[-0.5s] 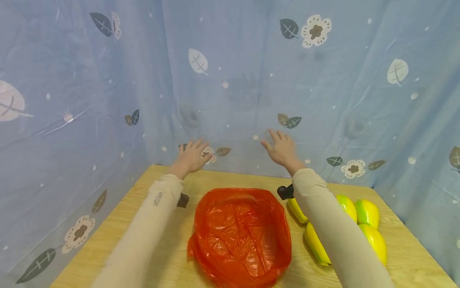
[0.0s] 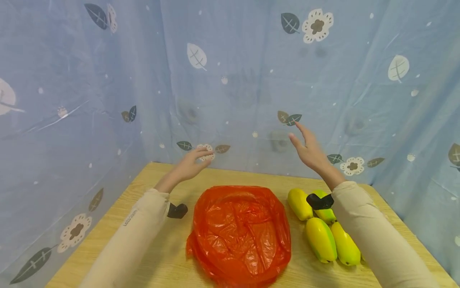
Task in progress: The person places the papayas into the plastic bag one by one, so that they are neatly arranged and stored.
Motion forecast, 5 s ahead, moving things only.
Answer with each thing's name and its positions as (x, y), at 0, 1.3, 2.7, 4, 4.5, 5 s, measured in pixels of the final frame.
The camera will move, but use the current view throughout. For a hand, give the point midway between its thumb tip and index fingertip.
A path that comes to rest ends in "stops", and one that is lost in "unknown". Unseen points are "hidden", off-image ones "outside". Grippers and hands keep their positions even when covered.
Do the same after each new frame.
yellow-green papaya: (372, 244) (372, 244) hidden (326, 209) (280, 202) (255, 201)
left hand: (213, 157) (205, 198) (207, 197) (209, 198) stops
right hand: (296, 129) (376, 200) unknown

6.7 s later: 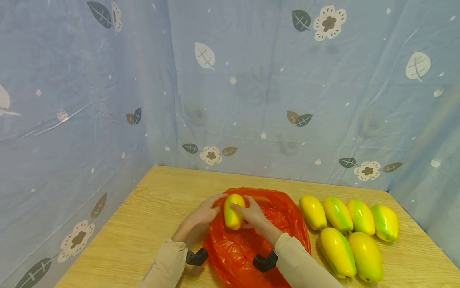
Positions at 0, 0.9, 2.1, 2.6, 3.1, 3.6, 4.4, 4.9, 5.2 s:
right hand: (238, 202) (239, 201) (258, 195) (291, 192) (328, 193) (361, 204) (395, 237) unknown

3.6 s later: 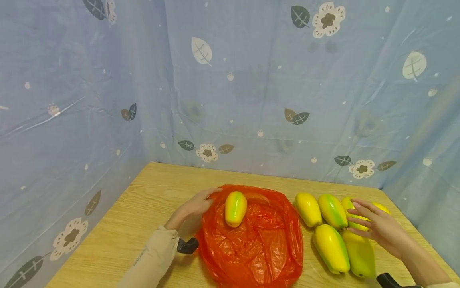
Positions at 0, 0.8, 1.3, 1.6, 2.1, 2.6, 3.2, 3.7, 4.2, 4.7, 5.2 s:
yellow-green papaya: (360, 254) (360, 254) (360, 254) (359, 252) (357, 251) (357, 253) (360, 253) (365, 242) (349, 221) (327, 207) (311, 203)
right hand: (357, 205) (388, 236) unknown

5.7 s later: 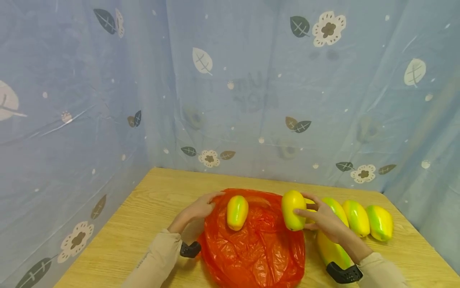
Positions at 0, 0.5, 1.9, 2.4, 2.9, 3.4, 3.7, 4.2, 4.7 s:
yellow-green papaya: (294, 210) (283, 213) (261, 212) (255, 212) (251, 213) stops
right hand: (301, 203) (289, 205) (265, 206) (258, 206) (255, 206) (255, 207) (256, 207) (268, 203) (284, 204)

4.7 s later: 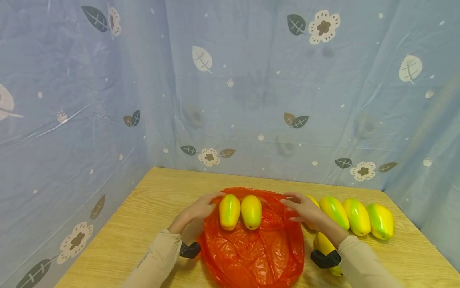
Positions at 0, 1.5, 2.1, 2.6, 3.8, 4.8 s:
yellow-green papaya: (328, 249) (328, 249) (328, 249) (328, 249) (328, 249) (339, 253)
right hand: (284, 200) (333, 206) (348, 214) (353, 225) (348, 240) (343, 242)

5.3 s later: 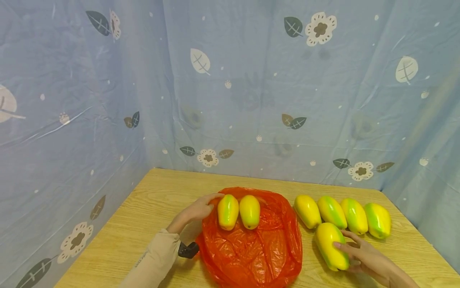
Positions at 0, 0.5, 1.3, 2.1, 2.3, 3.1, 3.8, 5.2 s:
yellow-green papaya: (333, 246) (329, 239) (311, 227) (291, 215) (287, 210) (272, 213) (272, 217) (272, 218)
right hand: (342, 238) (340, 231) (321, 220) (299, 208) (295, 205) (278, 207) (277, 211) (277, 217)

